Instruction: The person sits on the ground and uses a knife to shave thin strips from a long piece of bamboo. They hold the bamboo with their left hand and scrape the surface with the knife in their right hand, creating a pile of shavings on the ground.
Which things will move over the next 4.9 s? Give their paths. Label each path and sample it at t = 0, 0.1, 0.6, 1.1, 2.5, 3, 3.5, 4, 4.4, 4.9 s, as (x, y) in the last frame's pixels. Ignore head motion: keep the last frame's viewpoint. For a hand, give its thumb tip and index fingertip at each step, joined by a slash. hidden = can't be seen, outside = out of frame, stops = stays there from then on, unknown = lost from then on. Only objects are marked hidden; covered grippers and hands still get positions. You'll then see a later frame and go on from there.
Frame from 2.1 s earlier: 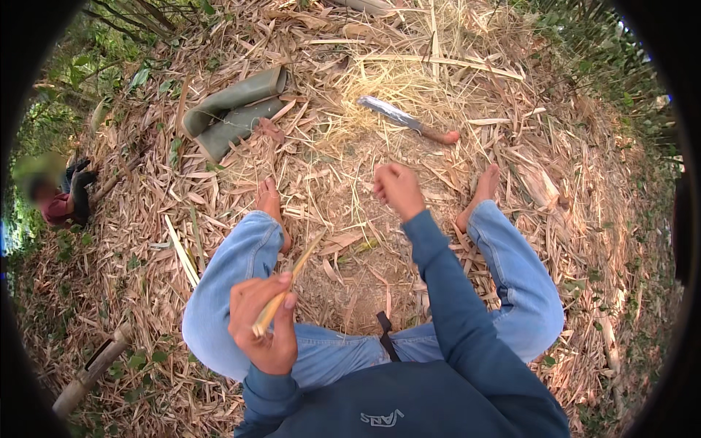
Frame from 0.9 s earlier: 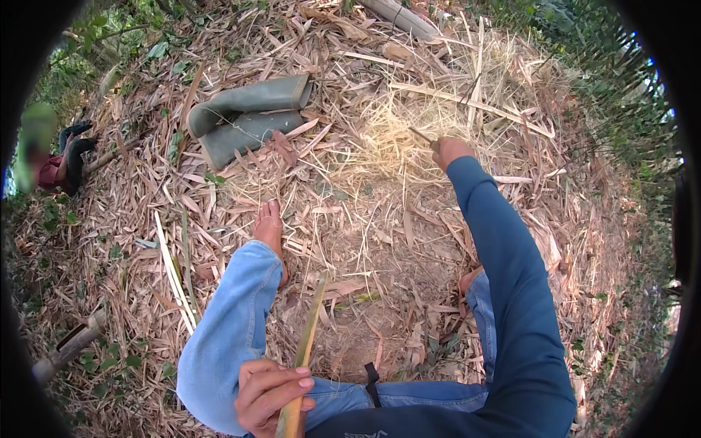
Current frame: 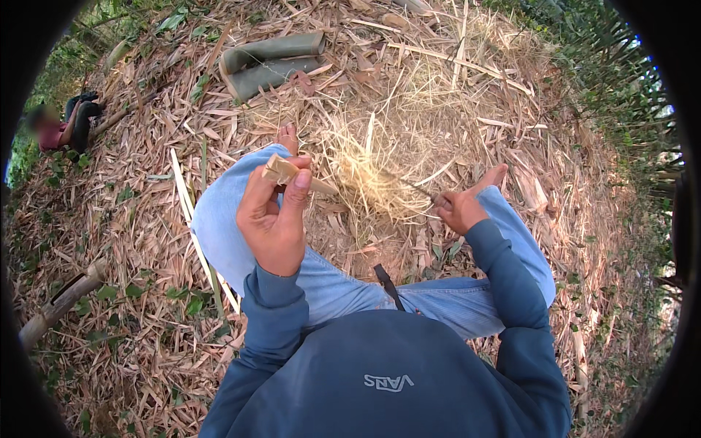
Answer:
long bamboo strip: (311, 183) (310, 182) (303, 184) (332, 160) (329, 174) (320, 174) (326, 178) (331, 175) (339, 188) (332, 188)
large knife with wooden handle: (416, 188) (440, 178) (377, 201) (398, 190) (377, 212) (375, 207) (373, 215) (378, 212) (331, 215) (366, 213)
left hand: (304, 173)/(302, 161) (301, 172)/(299, 160) (285, 172)/(282, 159) (304, 145)/(304, 126) (276, 162)/(267, 152) (269, 162)/(265, 151) (284, 176)/(283, 164) (257, 168)/(254, 153) (275, 196)/(273, 181) (265, 193)/(263, 178)
right hand: (439, 208)/(445, 201) (449, 199)/(457, 193) (381, 221)/(390, 222) (402, 212)/(401, 222) (370, 236)/(374, 230) (369, 239)/(376, 237) (371, 243)/(375, 240) (370, 240)/(376, 243) (359, 262)/(366, 257) (374, 249)/(377, 246)

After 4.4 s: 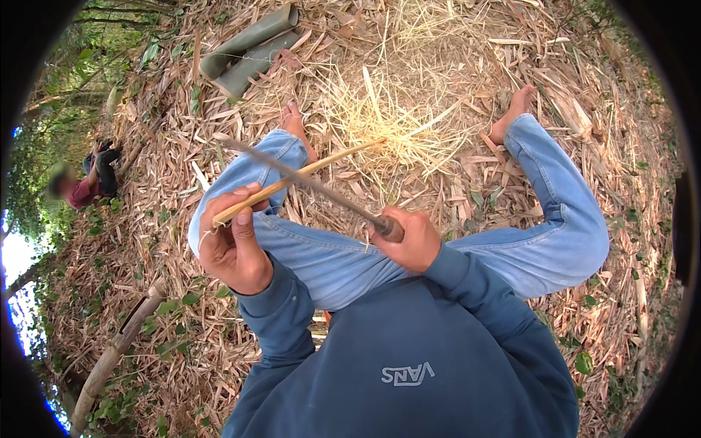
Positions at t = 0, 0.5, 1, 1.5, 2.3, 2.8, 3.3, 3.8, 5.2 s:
large knife with wooden handle: (329, 193) (379, 176) (411, 170) (375, 180) (385, 182) (375, 177) (387, 177) (377, 172) (382, 173)
left hand: (237, 204)/(234, 189) (229, 203)/(227, 188) (222, 193)/(223, 177) (235, 211)/(235, 198) (223, 197)/(223, 182) (216, 191)/(211, 179) (207, 196)/(203, 190) (208, 189)/(202, 185) (228, 191)/(223, 172)
right hand: (375, 234)/(384, 226) (399, 211)/(403, 207) (415, 198)/(421, 199) (394, 220)/(400, 217) (400, 216)/(406, 211) (405, 206)/(410, 205) (399, 206)/(403, 205) (404, 200)/(406, 200) (397, 210)/(401, 206)

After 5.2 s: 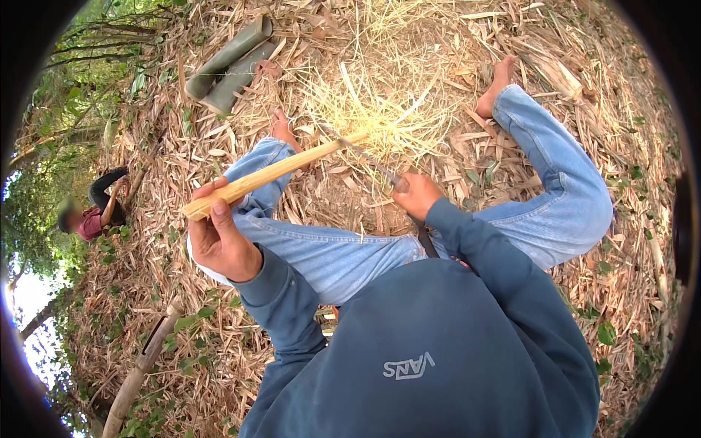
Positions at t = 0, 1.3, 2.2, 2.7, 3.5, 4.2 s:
large knife with wooden handle: (371, 161) (357, 169) (362, 162) (391, 160) (373, 138) (342, 167)
left hand: (212, 196)/(207, 180) (211, 195)/(207, 181) (206, 189)/(205, 183) (207, 185)/(206, 183) (198, 192)/(205, 179) (206, 195)/(206, 188)
right hand: (391, 196)/(395, 192) (394, 197)/(396, 193) (385, 199)/(390, 197) (404, 188)/(410, 190) (393, 190)/(396, 181) (374, 201)/(378, 197)

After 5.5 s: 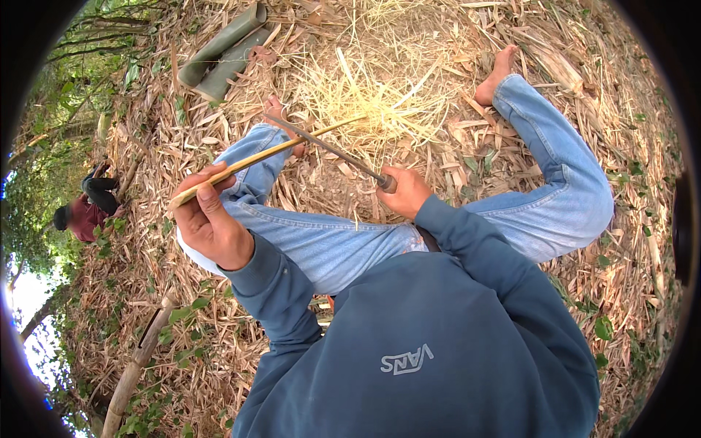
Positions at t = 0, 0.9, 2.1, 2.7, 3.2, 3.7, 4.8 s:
long bamboo strip: (274, 150) (269, 149) (286, 137) (278, 146) (271, 154) (280, 155) (271, 153)
large knife with wooden handle: (341, 154) (373, 144) (388, 146) (387, 138) (388, 139) (393, 141) (384, 144)
left hand: (200, 182)/(203, 170) (195, 175)/(197, 168) (190, 171)/(190, 166) (193, 180)/(198, 166) (178, 195)/(186, 180) (205, 196)/(218, 169) (189, 181)/(202, 172)
right hand: (384, 186)/(388, 181) (387, 174)/(395, 171) (396, 165)/(398, 163) (396, 166)/(404, 165) (399, 164)/(406, 166) (404, 166)/(411, 164) (397, 173)/(403, 169)

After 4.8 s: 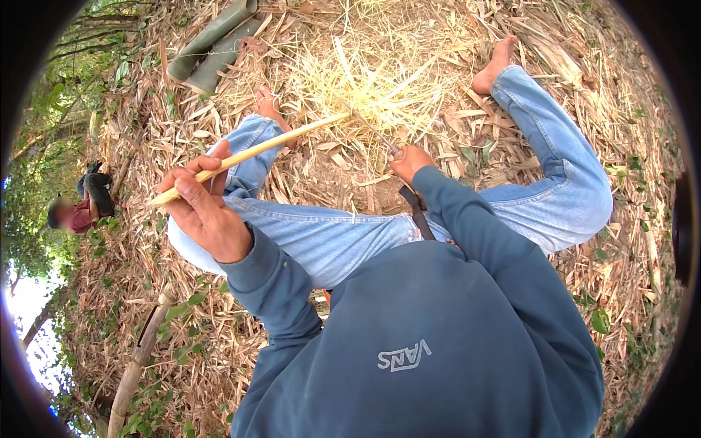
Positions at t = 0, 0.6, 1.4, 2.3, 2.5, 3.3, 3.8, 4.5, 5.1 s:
long bamboo strip: (261, 148) (261, 147) (266, 143) (265, 146) (266, 146) (258, 150) (254, 156) (226, 144) (376, 119)
large knife with wooden handle: (379, 134) (381, 133) (360, 138) (345, 137) (381, 140) (377, 130) (379, 134) (365, 127) (365, 127)
left hand: (176, 181)/(190, 170) (172, 179)/(184, 165) (180, 179)/(186, 160) (182, 180)/(190, 158) (184, 180)/(193, 160) (162, 196)/(170, 168) (143, 210)/(147, 187) (68, 206)/(75, 169) (397, 188)/(397, 153)
right hand: (393, 163)/(398, 159) (396, 166)/(401, 160) (385, 167)/(390, 166) (378, 169)/(382, 163) (388, 165)/(394, 161) (394, 157)/(400, 158) (392, 161)/(398, 158) (381, 135)/(389, 110) (410, 148)/(407, 162)

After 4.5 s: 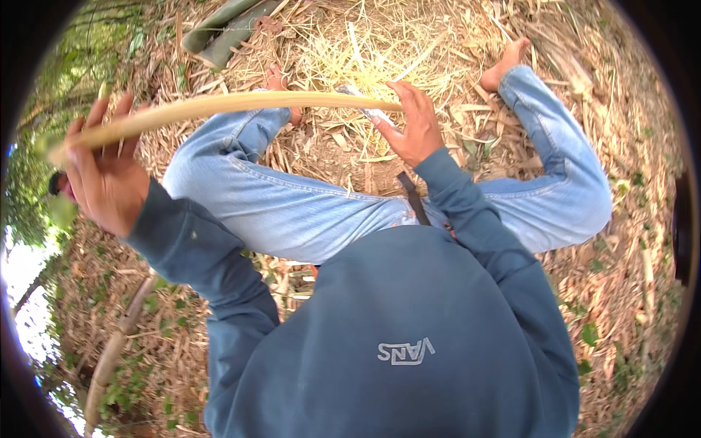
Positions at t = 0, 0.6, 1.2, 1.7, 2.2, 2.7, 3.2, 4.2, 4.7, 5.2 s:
long bamboo strip: (230, 103) (378, 97) (302, 86) (221, 100) (246, 85) (258, 73) (254, 76) (268, 102) (269, 103) (269, 88)
large knife with wooden handle: (373, 113) (373, 113) (380, 121) (385, 127) (388, 136) (449, 106) (351, 81) (304, 139) (346, 120) (382, 126)
left hand: (71, 144)/(84, 114) (392, 161)/(394, 126) (323, 118)/(322, 97) (144, 115)/(134, 106) (158, 86)/(152, 81) (164, 78)/(159, 67) (179, 86)/(177, 75) (190, 135)/(187, 127) (187, 137)/(185, 131) (171, 117)/(170, 116)
right hand: (383, 115)/(394, 93) (411, 132)/(407, 145) (394, 105)/(389, 129) (404, 159)/(409, 134) (410, 168)/(419, 166) (472, 157)/(464, 148) (380, 165)/(384, 142) (360, 183)/(364, 172) (374, 163)/(376, 151) (387, 151)/(390, 143)

